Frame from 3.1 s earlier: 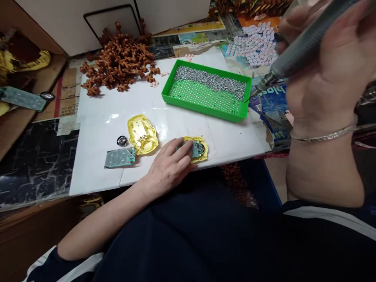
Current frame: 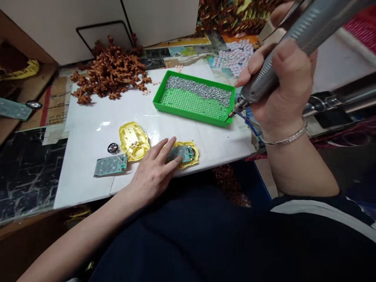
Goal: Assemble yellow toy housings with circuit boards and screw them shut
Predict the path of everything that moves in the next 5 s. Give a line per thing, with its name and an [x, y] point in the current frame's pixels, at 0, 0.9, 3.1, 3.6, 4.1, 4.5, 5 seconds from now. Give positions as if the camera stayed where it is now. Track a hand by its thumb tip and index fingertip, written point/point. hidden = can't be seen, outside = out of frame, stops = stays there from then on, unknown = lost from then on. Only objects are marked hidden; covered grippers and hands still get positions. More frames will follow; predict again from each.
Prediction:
yellow toy housing: [184, 155] [195, 149] [173, 151] [155, 160] [155, 160] [166, 162] [173, 155]
green circuit board: [181, 154] [191, 148] [171, 150] [156, 158] [156, 158] [167, 160] [171, 155]
gray electric screwdriver: [294, 49] [294, 38] [213, 96] [262, 81] [279, 66] stops
brown plastic antler piece: hidden hidden hidden hidden [142, 103] [178, 152] [190, 157]
brown plastic antler piece: hidden hidden hidden hidden hidden [170, 136] [185, 142]
left hand: [173, 162]/[179, 157] [186, 156]/[192, 152] [170, 159]/[165, 132] [120, 86]/[125, 80] [138, 90]/[133, 89] [169, 151]/[172, 149] [175, 162]/[175, 150]
right hand: [275, 46]/[278, 50] [252, 63]/[256, 62] [218, 75]/[218, 88] [289, 36]/[285, 16] [200, 119]/[200, 118] [182, 129]/[177, 128] [185, 151]/[184, 135]

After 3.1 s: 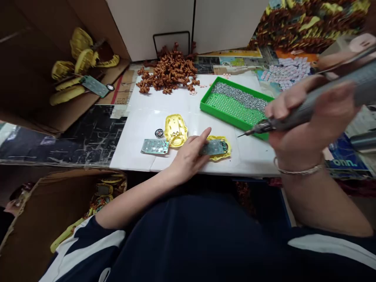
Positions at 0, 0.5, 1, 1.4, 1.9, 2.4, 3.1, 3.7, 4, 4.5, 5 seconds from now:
yellow toy housing: [216, 148] [200, 151] [200, 151] [209, 156] [208, 153] stops
green circuit board: [213, 147] [199, 150] [199, 150] [209, 154] [206, 152] stops
gray electric screwdriver: [320, 102] [347, 99] [375, 88] stops
brown plastic antler piece: hidden hidden [198, 101] [226, 149] [229, 158] [225, 159] [224, 157] [224, 157] [224, 157] [224, 157] [178, 177]
brown plastic antler piece: hidden hidden hidden [222, 133] [226, 144] [222, 144] [221, 146] [219, 146] [220, 146] stops
left hand: [207, 155]/[214, 130] [175, 84]/[180, 80] [197, 90]/[192, 88] [219, 145]/[223, 145] [212, 159]/[214, 149] [209, 159]/[214, 151] stops
right hand: [332, 86]/[301, 98] outside [262, 123]/[262, 122] [239, 129]/[224, 129] [225, 151]/[226, 137] [221, 153]/[220, 144] [219, 143]/[218, 144] [216, 143]/[219, 146] [217, 142]/[219, 146] [217, 141]/[218, 145] [217, 148]/[220, 145]

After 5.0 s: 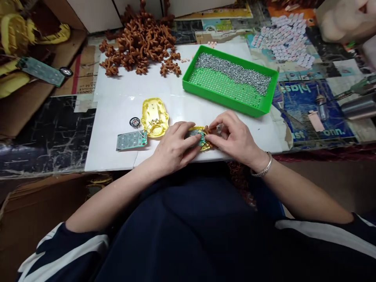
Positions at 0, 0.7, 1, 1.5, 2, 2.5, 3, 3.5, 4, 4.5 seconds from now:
yellow toy housing: [197, 139] [85, 223] [91, 214] hidden hidden hidden hidden hidden hidden hidden
green circuit board: [196, 138] [83, 220] [91, 216] hidden hidden hidden hidden hidden hidden hidden
yellow toy housing: [155, 118] [155, 118] [155, 118] [155, 118] [155, 118] [164, 119] [158, 124] stops
green circuit board: [132, 140] [132, 140] [132, 140] [141, 139] [154, 141] [159, 103] [142, 119] [147, 118] [146, 118] [148, 116]
small round black speaker: [135, 122] [135, 122] [135, 122] [162, 125] [189, 139] [191, 122] [175, 112] [174, 119] [174, 115] [173, 111]
brown plastic antler piece: [165, 171] [104, 207] hidden hidden hidden hidden hidden hidden hidden hidden
brown plastic antler piece: [211, 130] [107, 197] hidden hidden hidden hidden hidden hidden hidden hidden
left hand: [199, 146]/[201, 138] [96, 219]/[98, 204] [99, 215]/[95, 213] [136, 126]/[140, 123] [151, 150]/[152, 132] [155, 105]/[151, 95] [136, 121]/[130, 118] [140, 117]/[132, 117] [141, 117]/[132, 118] [142, 115]/[134, 116]
right hand: [206, 133]/[208, 130] [144, 118]/[146, 123] [132, 123]/[135, 123] [163, 127]/[155, 125] [193, 145]/[188, 144] [188, 121]/[190, 123] [177, 112]/[176, 115] [175, 118]/[172, 120] [174, 113]/[170, 114] [173, 109]/[169, 110]

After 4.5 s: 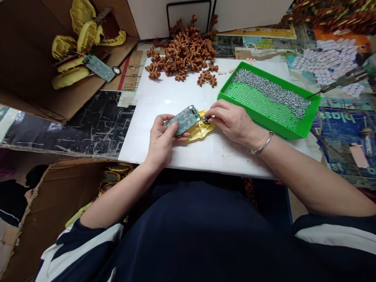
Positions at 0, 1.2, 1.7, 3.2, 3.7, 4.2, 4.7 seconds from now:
green circuit board: [183, 121] [184, 120] [189, 119] [219, 115] [216, 117] [215, 115] [208, 116]
left hand: [183, 120]/[171, 119] [185, 117]/[174, 118] [195, 117]/[183, 115] [205, 132]/[205, 135] [206, 132]/[206, 136] stops
right hand: [207, 118]/[202, 118] [209, 122]/[208, 128] [205, 119]/[198, 111] [216, 121]/[217, 121] [215, 124]/[213, 123] [214, 122]/[213, 123] [209, 125]/[212, 124]

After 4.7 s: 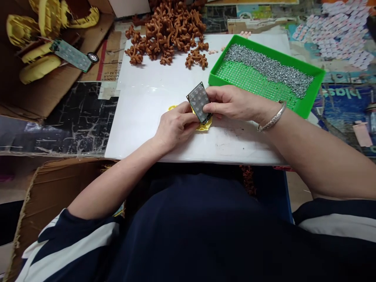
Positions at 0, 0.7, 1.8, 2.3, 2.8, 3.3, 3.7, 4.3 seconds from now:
yellow toy housing: [193, 119] [187, 118] [193, 122] [188, 126] [186, 126] [187, 125] [191, 120] [206, 125]
green circuit board: [199, 103] [196, 104] [195, 118] [192, 123] [191, 124] [191, 123] [197, 121] [202, 125]
left hand: [198, 121]/[200, 122] [187, 123]/[184, 103] [189, 132]/[182, 94] [189, 136]/[178, 98] [190, 138]/[179, 99] [189, 137]/[181, 102] [202, 137]/[199, 129] [199, 135]/[205, 129]
right hand: [199, 111]/[203, 111] [197, 113]/[204, 111] [194, 117]/[187, 108] [196, 130]/[186, 119] [196, 132]/[187, 122] [196, 131]/[188, 122] [196, 127]/[189, 119] unknown

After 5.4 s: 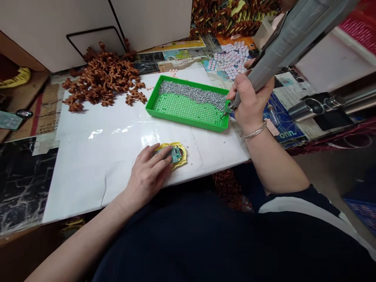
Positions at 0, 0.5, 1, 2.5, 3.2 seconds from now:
gray electric screwdriver: [285, 45] [253, 74] [186, 108] [289, 40] [254, 71]
left hand: [168, 164]/[173, 160] [170, 163]/[171, 164] [169, 163]/[171, 162] [160, 164]/[163, 158] [160, 165]/[161, 154]
right hand: [202, 102]/[206, 73] [244, 56]/[242, 43] [160, 118]/[173, 113] [235, 77]/[245, 58] [235, 52]/[254, 52]

